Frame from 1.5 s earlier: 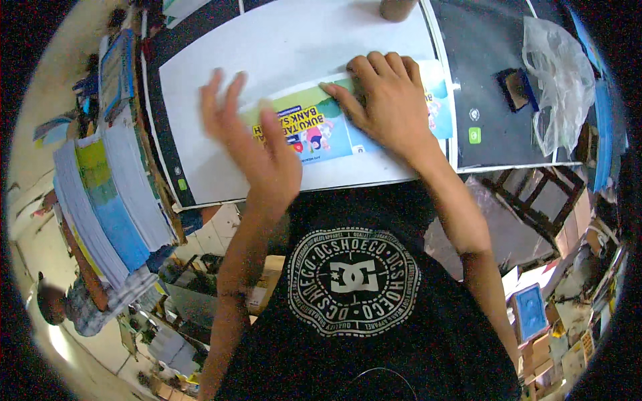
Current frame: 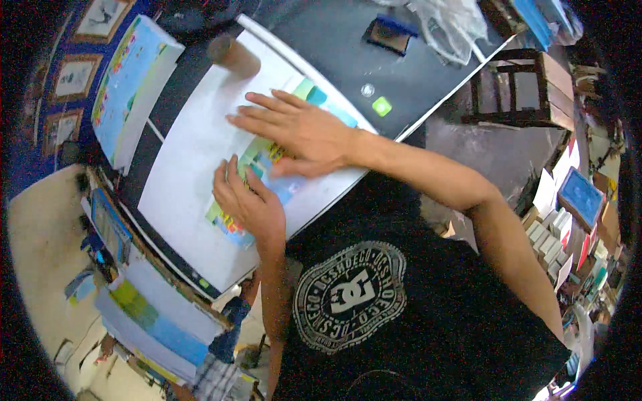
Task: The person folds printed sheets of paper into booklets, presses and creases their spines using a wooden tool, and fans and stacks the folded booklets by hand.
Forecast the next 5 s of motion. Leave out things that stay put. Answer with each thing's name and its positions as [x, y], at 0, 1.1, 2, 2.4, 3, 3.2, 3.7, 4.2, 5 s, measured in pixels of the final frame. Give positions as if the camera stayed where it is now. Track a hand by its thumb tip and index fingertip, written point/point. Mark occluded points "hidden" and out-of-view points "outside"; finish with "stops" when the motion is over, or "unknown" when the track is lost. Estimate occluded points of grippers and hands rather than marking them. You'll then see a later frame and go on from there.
stack of folded colorful booklets: [281, 162] [260, 176] [265, 164] stops
left hand: [247, 170]/[225, 158] [215, 219]/[191, 209] [215, 180]/[191, 178] [193, 188]/[161, 190] [231, 164]/[206, 152] [208, 169]/[171, 156] [197, 172]/[169, 160] [204, 196]/[178, 191] [153, 251]/[144, 216]
right hand: [268, 178]/[238, 118] [263, 161]/[251, 121] [256, 163]/[250, 111] [229, 230]/[194, 155] [252, 140]/[247, 110] [257, 139]/[255, 111] [258, 145]/[253, 119] [257, 150]/[251, 124] [259, 146]/[254, 120]

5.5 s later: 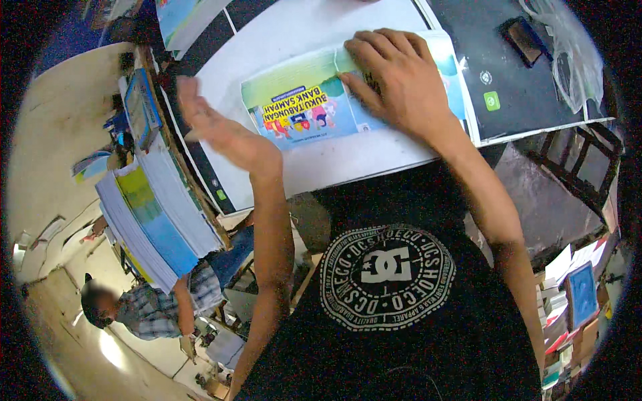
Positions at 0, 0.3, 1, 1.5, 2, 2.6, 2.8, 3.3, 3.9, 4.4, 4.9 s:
stack of folded colorful booklets: [348, 90] [342, 89] [389, 84] [346, 86] [343, 85] [340, 90] [349, 87] [356, 86] [355, 88] [359, 87] [347, 77]
cylindrical wooden tool: outside outside outside outside outside [401, 79] [383, 147] [430, 219] [444, 121] [477, 119] [349, 139]
left hand: [202, 126]/[198, 83] [316, 60]/[289, 37] [335, 65]/[312, 41] [326, 54]/[315, 43] [331, 81]/[304, 49] [335, 83]/[307, 50] [345, 83]/[312, 45] [339, 87]/[320, 47] [333, 85]/[315, 42] [333, 85]/[318, 45] [328, 76]/[302, 34]
right hand: [347, 75]/[353, 45] [324, 77]/[317, 35] [306, 163]/[279, 52] [378, 134]/[391, 2] [379, 27]/outside [325, 67]/[354, 68] [351, 152]/[365, 140] [394, 216]/[411, 195] [493, 170]/[473, 142] [507, 120]/[492, 115] [358, 164]/[349, 137]

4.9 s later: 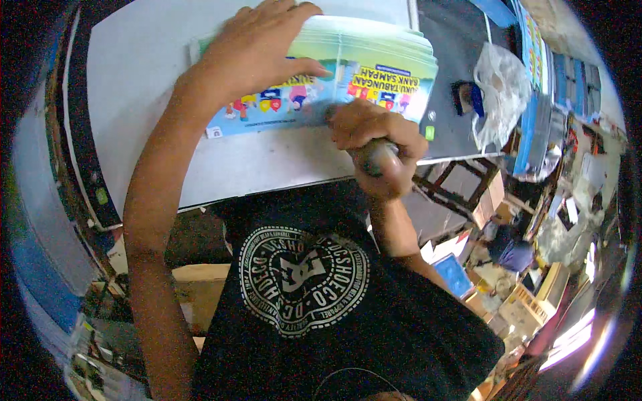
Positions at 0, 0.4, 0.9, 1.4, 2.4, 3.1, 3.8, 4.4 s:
stack of folded colorful booklets: [334, 76] [333, 71] [330, 68] [325, 65] [327, 61] [330, 59] [338, 60] [332, 59]
cylindrical wooden tool: [366, 142] [346, 165] [312, 152] [277, 157] [369, 124] [402, 112] [471, 129] [449, 103]
left hand: [312, 66]/[313, 13] [315, 69]/[302, 14] [319, 63]/[297, 12] [278, 53]/[256, 29] [281, 47]/[256, 25] [288, 48]/[258, 29] [284, 49]/[260, 28] [280, 49]/[254, 24]
right hand: [377, 169]/[363, 141] [375, 243]/[343, 192] [316, 186]/[308, 164] [259, 198]/[259, 175] [438, 156]/[378, 130] [455, 131]/[411, 107] [496, 143]/[460, 112] [502, 119]/[463, 96]

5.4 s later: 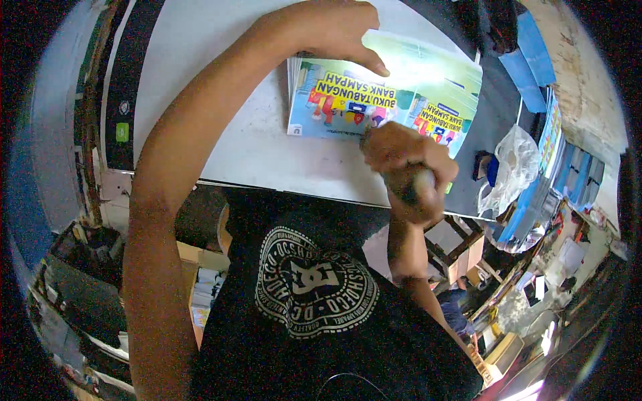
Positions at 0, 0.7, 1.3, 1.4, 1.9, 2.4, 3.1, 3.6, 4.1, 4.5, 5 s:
stack of folded colorful booklets: [406, 92] [404, 97] [401, 96] [394, 97] [377, 84] [377, 78] [350, 118] [356, 106] [362, 100] [379, 124] [367, 116]
cylindrical wooden tool: [399, 168] [308, 151] [494, 115] [494, 114] [507, 121] stops
fanned bunch of folded booklets: hidden hidden hidden hidden hidden hidden hidden [407, 148] [408, 142] [405, 152] [425, 159]
left hand: [379, 73]/[357, 40] [377, 78]/[366, 34] [366, 69]/[358, 25] [362, 71]/[351, 29] [346, 50]/[336, 21] [384, 67]/[377, 42] [344, 117]/[336, 97] [359, 137]/[345, 106] [355, 126]/[344, 94] [386, 145]/[374, 114] [352, 126]/[344, 95]
right hand: [420, 196]/[390, 166] [287, 175]/[287, 156] [527, 117]/[515, 104] [525, 114]/[514, 102] [471, 176]/[472, 180] [493, 236]/[498, 211] [454, 171]/[438, 174] [416, 172]/[401, 155] [428, 166]/[411, 160] [420, 172]/[404, 155] [419, 170]/[417, 148]

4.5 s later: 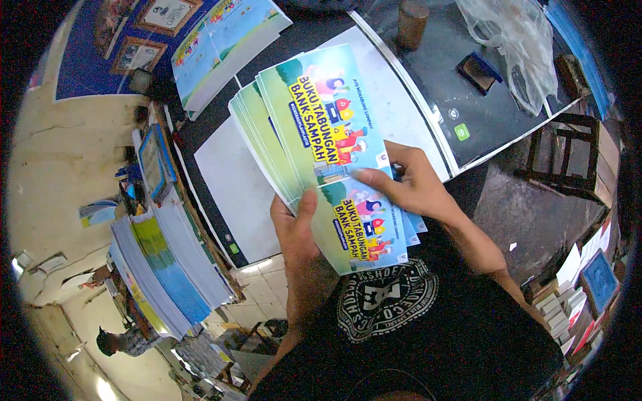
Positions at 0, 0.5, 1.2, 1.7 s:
stack of folded colorful booklets: [306, 175] [305, 173] [288, 178] [235, 203]
fanned bunch of folded booklets: [346, 168] [374, 153] [336, 162] [393, 135]
left hand: [313, 185]/[307, 168] [289, 193]/[286, 175] [293, 183]/[297, 165] [217, 224]/[222, 207]
right hand: [364, 172]/[363, 164] [366, 170]/[366, 150] [354, 173]/[352, 157] [416, 126]/[413, 102]

